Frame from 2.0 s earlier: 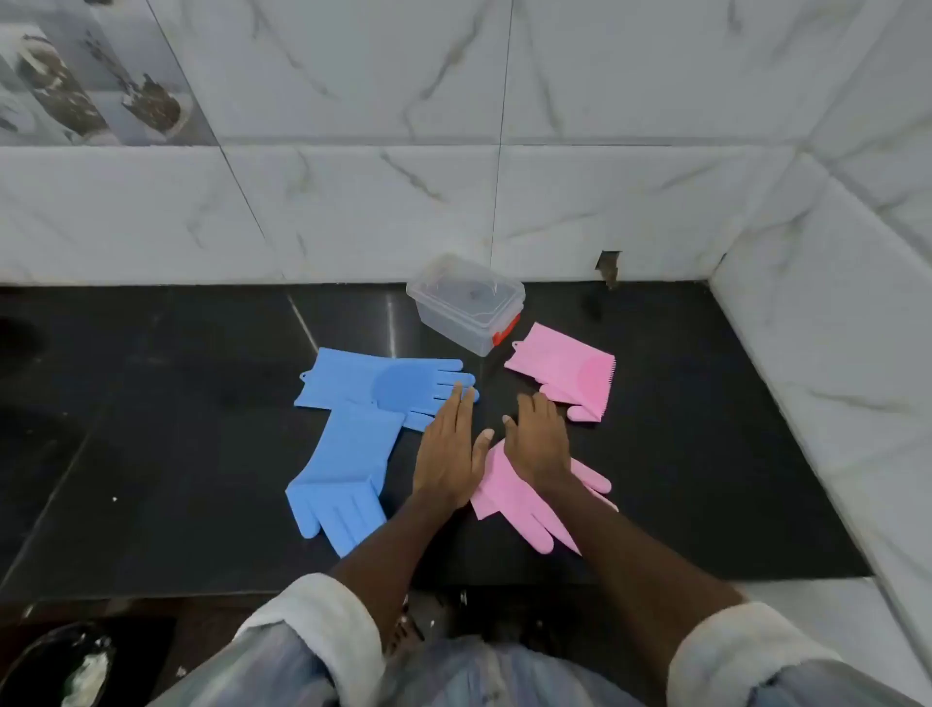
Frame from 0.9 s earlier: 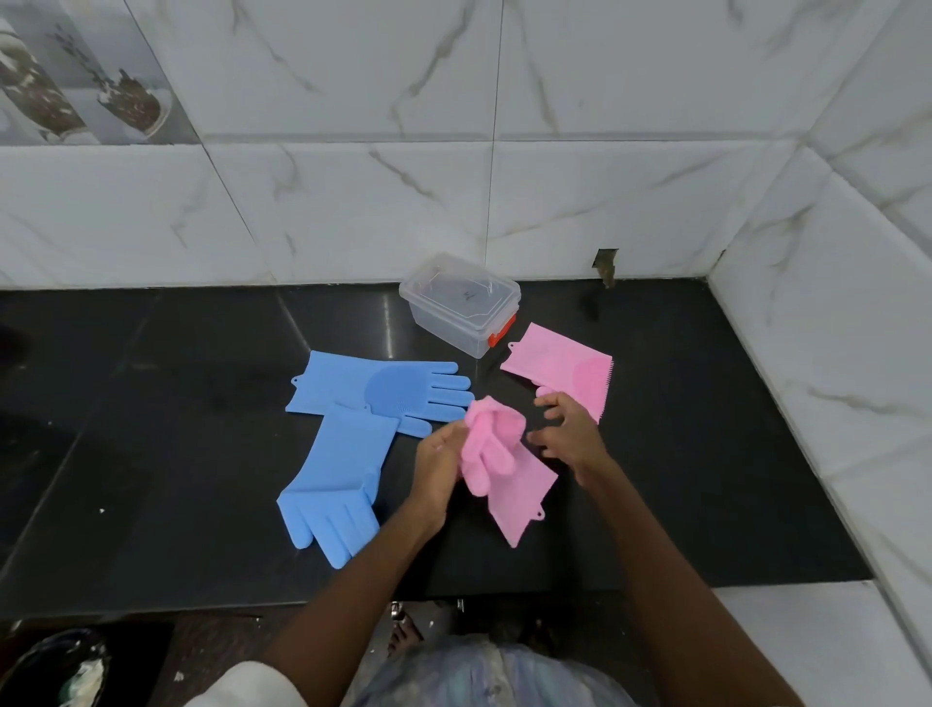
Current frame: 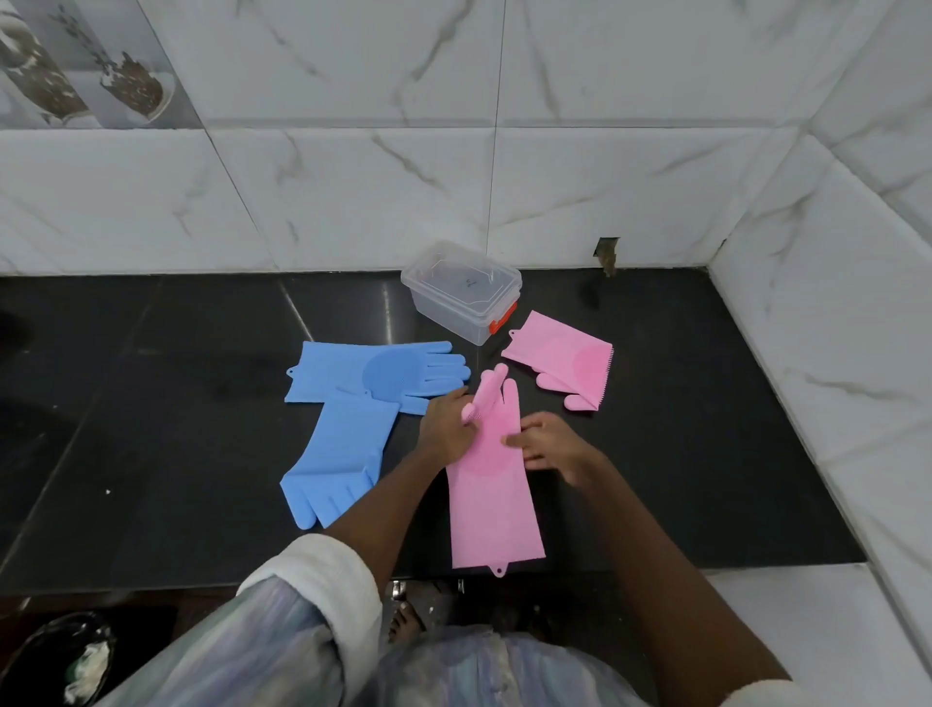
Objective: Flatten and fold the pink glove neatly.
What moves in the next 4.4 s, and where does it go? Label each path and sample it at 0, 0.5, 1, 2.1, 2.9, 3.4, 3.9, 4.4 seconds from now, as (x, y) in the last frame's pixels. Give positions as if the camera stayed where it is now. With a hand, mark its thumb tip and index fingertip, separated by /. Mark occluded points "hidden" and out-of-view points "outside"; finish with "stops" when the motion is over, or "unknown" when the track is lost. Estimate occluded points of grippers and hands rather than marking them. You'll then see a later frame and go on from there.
pink rubber glove: (492, 474) (494, 458) (494, 445) (485, 497) stops
pink rubber glove: (562, 357) (562, 357) (568, 357) (536, 376) (501, 413) (480, 414) (485, 380) (483, 434)
left hand: (475, 413)/(469, 404) (469, 418)/(455, 392) (476, 412)/(481, 382) (519, 385)/(509, 380) (499, 415)/(486, 404) (470, 400)/(474, 384) (434, 352)/(452, 391) (449, 400)/(446, 380)
right hand: (505, 447)/(518, 439) (533, 421)/(522, 393) (529, 382)/(529, 361) (559, 372)/(559, 383) (513, 365)/(497, 372) (475, 390)/(482, 391) (502, 342)/(494, 329) (488, 404)/(482, 394)

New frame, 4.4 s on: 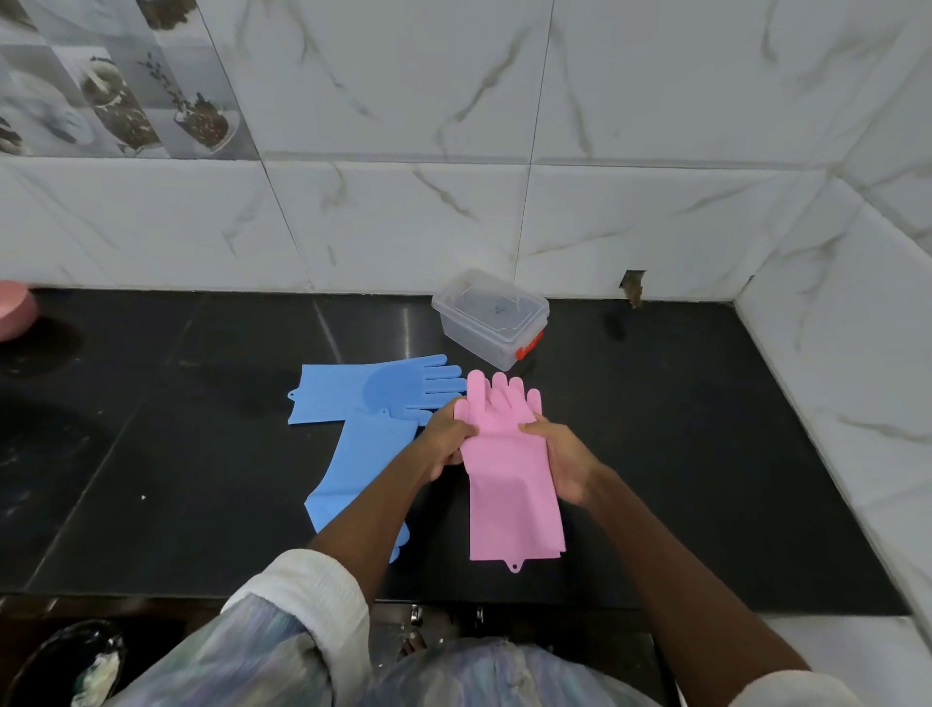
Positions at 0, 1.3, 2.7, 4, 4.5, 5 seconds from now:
pink rubber glove: (515, 551) (515, 551) (515, 551) (510, 473) (517, 483) (510, 470)
left hand: (476, 424)/(473, 404) (483, 438)/(473, 403) (496, 484)/(469, 432) (469, 519)/(490, 499) (468, 529)/(487, 519) (464, 499)/(474, 500)
right hand: (515, 429)/(508, 419) (539, 427)/(537, 405) (536, 479)/(546, 444) (552, 488)/(539, 482) (568, 507)/(542, 500) (548, 510)/(546, 504)

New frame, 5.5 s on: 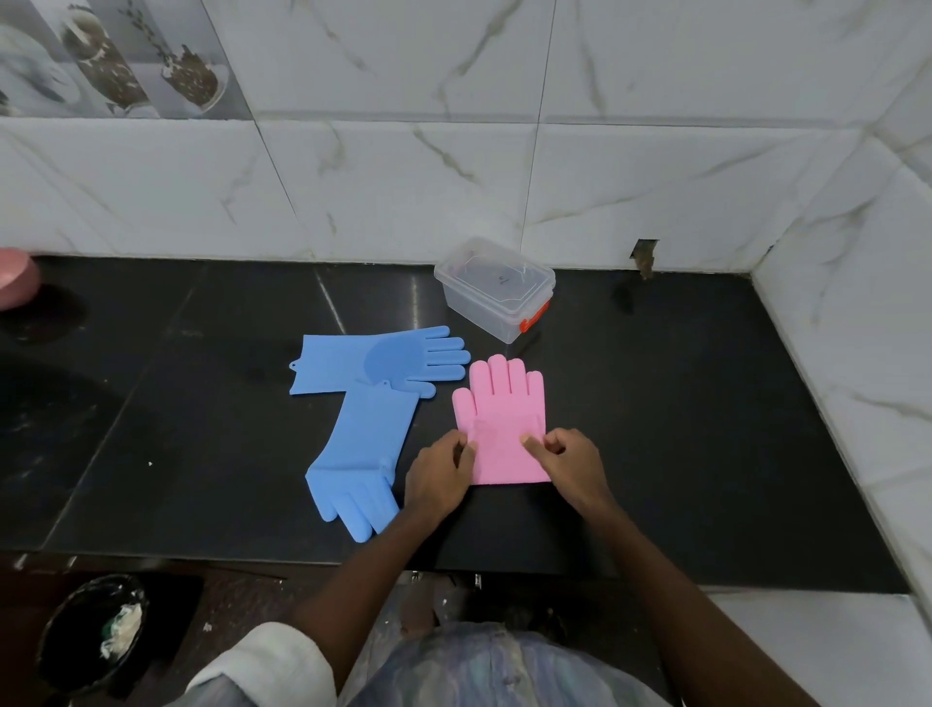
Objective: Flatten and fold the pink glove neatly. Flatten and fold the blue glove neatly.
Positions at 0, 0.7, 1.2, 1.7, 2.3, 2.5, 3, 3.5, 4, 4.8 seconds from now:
pink rubber glove: (504, 434) (507, 470) (509, 462) (571, 425) (566, 418) stops
pink rubber glove: (502, 426) (505, 460) (511, 454) (571, 420) (574, 411) stops
blue rubber glove: (360, 459) (360, 459) (360, 459) (360, 459) (366, 464) (374, 461) (431, 444) (460, 445) (506, 446) (488, 407)
blue rubber glove: (377, 361) (377, 361) (377, 361) (377, 361) (377, 361) (377, 361) (377, 361) (370, 369) (431, 428) (428, 499)
left hand: (471, 441)/(465, 459) (460, 455)/(474, 444) (476, 438)/(465, 397) (519, 422)/(512, 379) (383, 407)/(391, 400) (366, 433)/(341, 410) (390, 389)/(399, 389) (391, 398)/(393, 382) (472, 406)/(482, 415) (481, 418)/(473, 416)
right hand: (528, 436)/(549, 465) (507, 437)/(488, 433) (530, 415)/(548, 396) (592, 374)/(604, 360) (410, 438)/(413, 426) (414, 419)/(422, 411) (470, 392)/(462, 394) (478, 401)/(495, 395) (479, 395)/(484, 397) (531, 343)/(546, 332)

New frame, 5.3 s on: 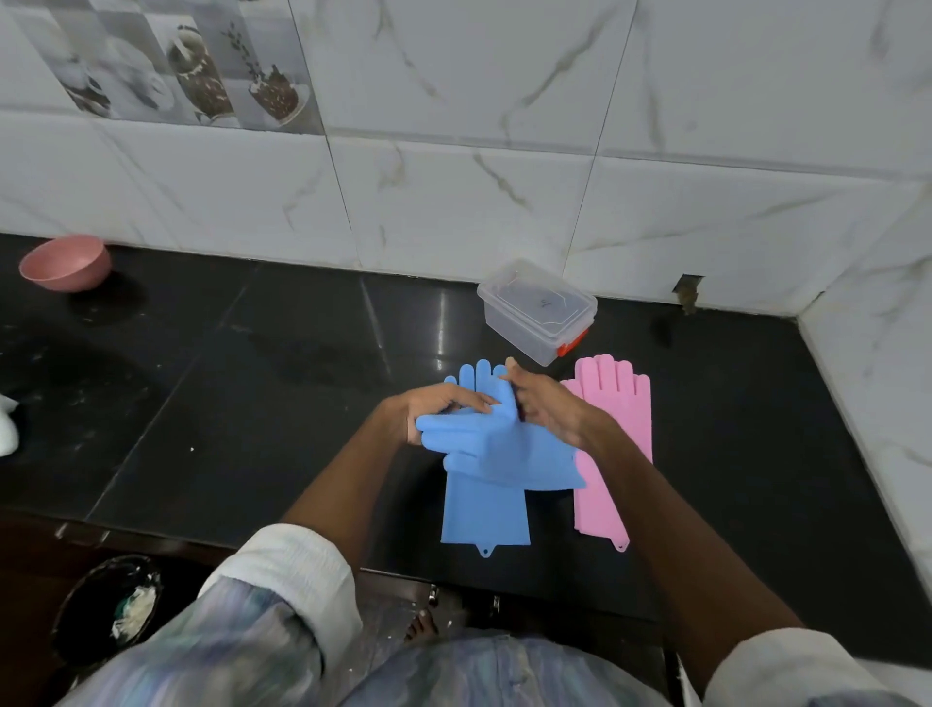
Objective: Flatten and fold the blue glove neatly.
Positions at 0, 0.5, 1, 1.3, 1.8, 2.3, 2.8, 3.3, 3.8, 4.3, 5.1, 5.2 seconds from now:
blue rubber glove: (498, 445) (478, 446) (479, 442) (481, 445) (487, 446) (485, 455) (486, 454) (485, 457) (485, 455) (485, 455) (487, 436) (489, 433)
blue rubber glove: (485, 503) (485, 503) (485, 503) (485, 503) (485, 503) (485, 503) (479, 451) (481, 447) (483, 446) (484, 441) (492, 427) (493, 427)
left hand: (488, 405)/(495, 423) (481, 423)/(488, 428) (468, 426)/(471, 423) (465, 430)/(473, 423) (475, 429)/(462, 421) (467, 446)/(452, 428) (465, 443)/(446, 422) (468, 446)/(444, 423) (467, 441)/(442, 417) (431, 486)/(459, 473) (459, 518)/(463, 488) (474, 511)/(458, 487)
right hand: (503, 370)/(486, 387) (500, 417)/(500, 415) (504, 398)/(502, 405) (501, 405)/(504, 403) (515, 433)/(509, 428) (495, 456)/(515, 436) (507, 453)/(519, 439) (528, 423)/(528, 422) (530, 416)/(536, 411) (521, 484)/(535, 467) (524, 472)/(524, 488) (526, 466)/(522, 480)

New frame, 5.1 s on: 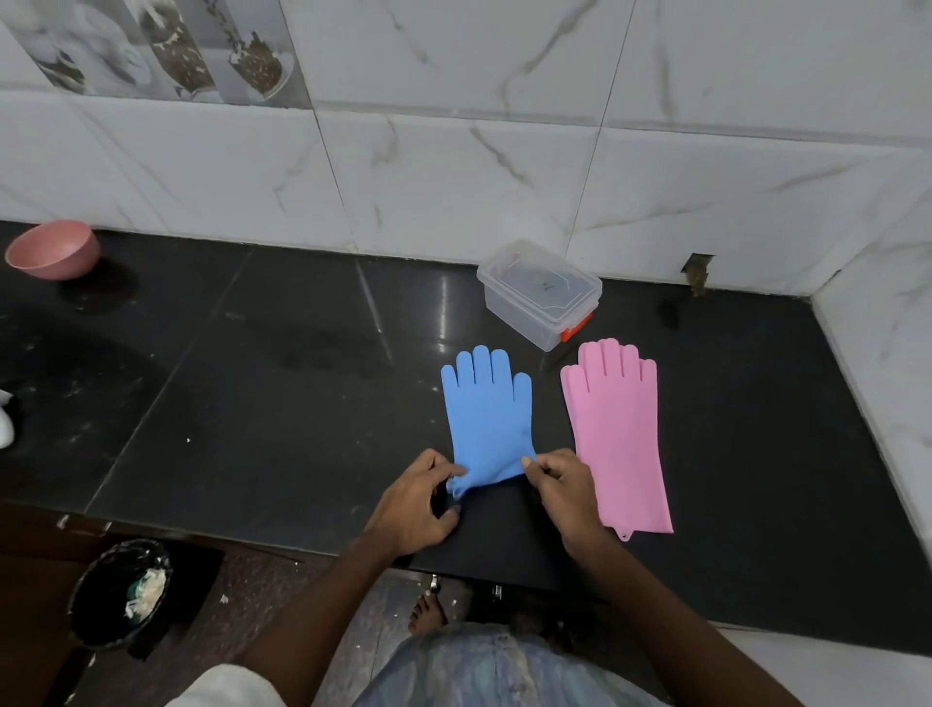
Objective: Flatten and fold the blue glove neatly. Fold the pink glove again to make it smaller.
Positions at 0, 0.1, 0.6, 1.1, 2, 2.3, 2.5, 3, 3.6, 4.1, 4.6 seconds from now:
blue rubber glove: (488, 424) (489, 422) (487, 416) (486, 418) (485, 429) (495, 424) (490, 418) (484, 415) (513, 420) (484, 417) (484, 417)
blue rubber glove: (488, 430) (489, 428) (486, 420) (485, 422) (483, 431) (494, 427) (488, 421) (483, 417) (512, 422) (483, 420) (483, 420)
left hand: (460, 509)/(463, 478) (475, 502)/(458, 478) (457, 437)/(446, 460) (456, 438)/(443, 450) (460, 448)/(461, 433) (467, 414)/(458, 417) (454, 406)/(452, 413) (453, 411)/(456, 391) (497, 421)/(500, 382) (572, 468)/(594, 457) (575, 490)/(591, 464)
right hand: (525, 461)/(525, 478) (527, 455)/(524, 469) (523, 430)/(531, 453) (515, 434)/(534, 420) (502, 432)/(502, 433) (504, 412)/(529, 378) (513, 408)/(538, 374) (509, 420)/(507, 393) (528, 417)/(534, 390) (621, 457)/(641, 437) (636, 474)/(630, 468)

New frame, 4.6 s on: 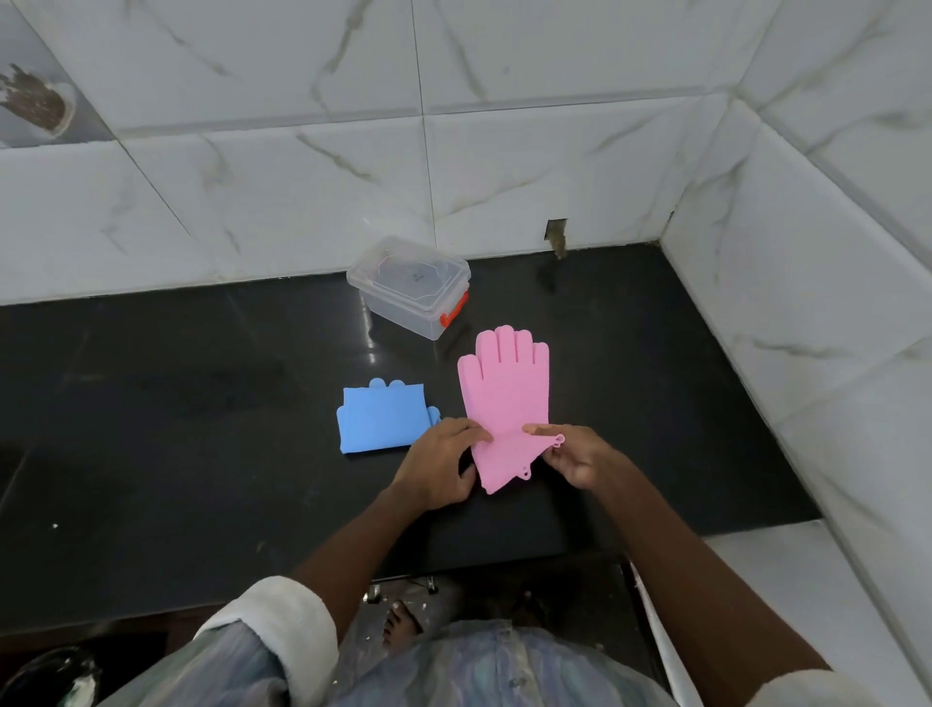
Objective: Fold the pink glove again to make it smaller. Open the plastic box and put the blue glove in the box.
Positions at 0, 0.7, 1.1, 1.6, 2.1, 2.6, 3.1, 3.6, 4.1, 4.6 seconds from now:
pink rubber glove: (508, 413) (501, 414) (496, 415) (500, 414) (498, 412) (498, 405) (489, 403) (480, 407) (468, 413) (478, 408)
pink rubber glove: (508, 407) (501, 409) (496, 410) (500, 409) (498, 407) (498, 402) (489, 400) (480, 404) (468, 411) (478, 404)
left hand: (475, 465)/(487, 436) (473, 416)/(466, 439) (478, 427)/(463, 447) (478, 434)/(484, 409) (465, 444)/(484, 406) (468, 430)/(474, 416) (463, 394)/(453, 424) (457, 392)/(438, 384) (460, 391)/(460, 383) (395, 299)/(400, 301)
right hand: (526, 435)/(523, 431) (536, 425)/(554, 446) (535, 419)/(540, 431) (529, 425)/(545, 412) (530, 421)/(533, 422) (538, 413)/(544, 416) (519, 408)/(521, 406) (507, 405)/(516, 363) (477, 388)/(479, 362) (430, 279)/(445, 254)

